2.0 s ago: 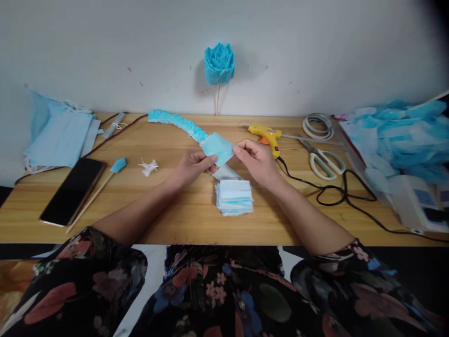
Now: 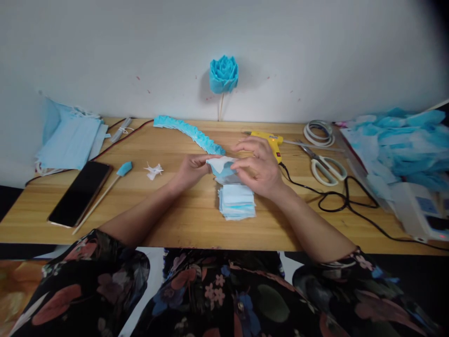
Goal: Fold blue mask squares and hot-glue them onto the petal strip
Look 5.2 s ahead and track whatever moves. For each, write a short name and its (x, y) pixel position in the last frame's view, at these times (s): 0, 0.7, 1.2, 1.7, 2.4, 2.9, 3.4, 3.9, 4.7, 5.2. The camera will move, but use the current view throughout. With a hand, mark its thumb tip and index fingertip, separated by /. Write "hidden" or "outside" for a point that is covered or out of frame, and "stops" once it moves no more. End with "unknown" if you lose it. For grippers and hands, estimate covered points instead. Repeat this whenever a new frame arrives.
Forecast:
blue and white mask square: (221, 168) (222, 166) (219, 170) (221, 169) (227, 165) (225, 169) (221, 168) (217, 160) (215, 152) (215, 153)
left hand: (221, 165)/(223, 164) (225, 169)/(223, 175) (218, 165)/(224, 162) (222, 168)/(225, 161) (217, 154)/(225, 156) (224, 161)/(219, 164) (219, 158)/(218, 157) (219, 162)/(210, 168) (219, 156)/(211, 165) (220, 160)/(214, 167)
right hand: (235, 165)/(230, 169) (225, 167)/(224, 167) (224, 183)/(222, 179) (241, 153)/(231, 139) (234, 156)/(230, 144) (230, 157)/(226, 145) (224, 159)/(225, 160) (218, 149)/(220, 152) (227, 160)/(224, 161) (228, 158)/(228, 159)

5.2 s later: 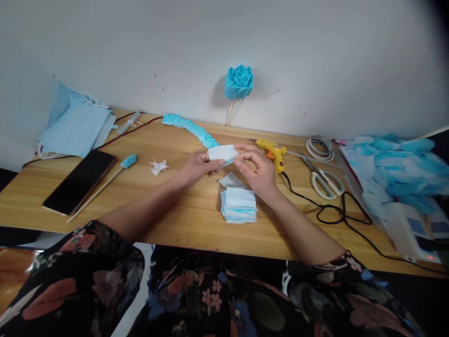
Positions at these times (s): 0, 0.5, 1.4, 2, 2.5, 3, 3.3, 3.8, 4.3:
blue and white mask square: (223, 154) (223, 156) (227, 155) (227, 153) (228, 157) (228, 153) (230, 162) (226, 163) (229, 161)
left hand: (227, 162)/(220, 168) (228, 164)/(219, 171) (232, 167)/(229, 160) (227, 160)/(218, 167) (226, 160)/(216, 166) (229, 159)/(221, 170) (232, 166)/(224, 172) (228, 166)/(218, 172) (228, 160)/(218, 169)
right hand: (236, 161)/(235, 162) (235, 160)/(237, 161) (239, 155)/(240, 152) (245, 154)/(240, 141) (230, 166)/(229, 159) (231, 163)/(232, 157) (247, 149)/(235, 147) (231, 151)/(230, 156) (235, 152)/(233, 155)

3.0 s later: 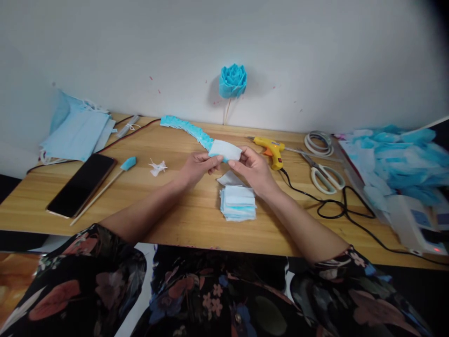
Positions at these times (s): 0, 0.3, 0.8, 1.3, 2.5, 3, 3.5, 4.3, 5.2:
blue and white mask square: (225, 152) (228, 160) (223, 161) (227, 160) (221, 154) (214, 146) (215, 146) (219, 149) (219, 151)
yellow hot glue gun: (272, 147) (272, 147) (272, 147) (272, 147) (272, 147) (272, 147) (270, 147) (290, 124) (250, 156)
left hand: (226, 157)/(219, 169) (229, 164)/(222, 170) (226, 164)/(217, 171) (225, 158)/(216, 168) (221, 153)/(216, 163) (212, 145)/(210, 150) (214, 145)/(214, 151) stops
right hand: (228, 161)/(230, 155) (243, 146)/(232, 146) (228, 149)/(227, 155) (232, 150)/(230, 153) (222, 167)/(219, 169) (231, 157)/(225, 153) (269, 157)/(277, 162) (278, 135)/(269, 137) (243, 167)/(242, 171)

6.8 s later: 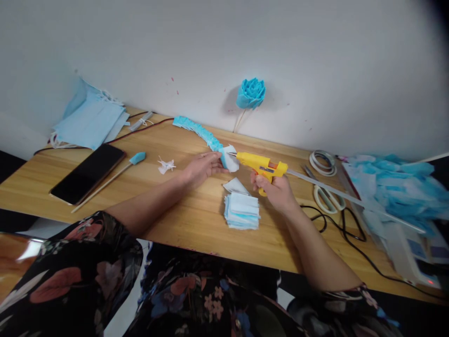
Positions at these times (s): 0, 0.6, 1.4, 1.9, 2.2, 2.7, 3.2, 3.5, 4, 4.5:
blue and white mask square: (229, 158) (225, 152) (224, 149) (223, 150) (222, 150) (223, 151) (222, 152) (223, 152) (227, 155) (232, 162)
yellow hot glue gun: (264, 166) (270, 164) (267, 164) (278, 159) (281, 161) (283, 162) (286, 160) (286, 160) (279, 166) (280, 166)
left hand: (222, 153)/(229, 156) (221, 154)/(223, 154) (220, 150)/(223, 151) (219, 148)/(219, 151) (218, 149)/(219, 151) (218, 149)/(221, 152) (218, 149)/(221, 151) (219, 149)/(219, 151) (223, 152)/(223, 154) (229, 157)/(228, 163)
right hand: (254, 174)/(254, 180) (261, 172)/(259, 177) (258, 173)/(256, 180) (273, 161)/(266, 167) (282, 155)/(274, 170) (282, 156)/(278, 172) (289, 153)/(280, 168) (291, 152)/(280, 168) (291, 158)/(290, 168) (245, 167)/(233, 160)

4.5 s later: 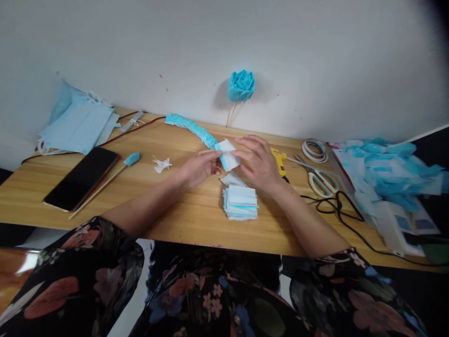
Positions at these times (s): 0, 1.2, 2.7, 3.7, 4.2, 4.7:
left hand: (224, 151)/(224, 157) (227, 151)/(227, 158) (232, 161)/(230, 154) (234, 160)/(232, 159) (231, 162)/(224, 168) (233, 162)/(225, 170)
right hand: (240, 160)/(228, 153) (231, 169)/(225, 163) (234, 160)/(235, 155) (234, 159)/(238, 140) (238, 155)/(237, 138) (232, 156)/(231, 143)

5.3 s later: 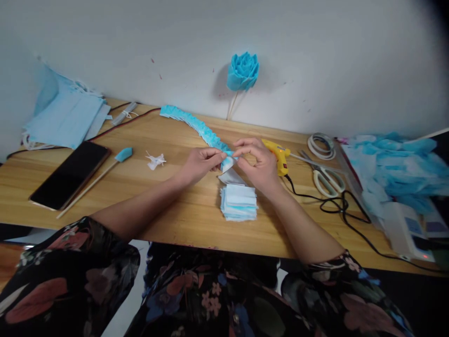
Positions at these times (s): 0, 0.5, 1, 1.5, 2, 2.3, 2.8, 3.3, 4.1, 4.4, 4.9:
right hand: (236, 157)/(232, 159) (235, 160)/(229, 162) (236, 151)/(231, 154) (228, 159)/(232, 165) (226, 161)/(226, 166) (229, 159)/(231, 166) (236, 155)/(237, 158) (231, 160)/(232, 161) (236, 152)/(232, 151) (229, 159)/(237, 167) (232, 156)/(233, 159)

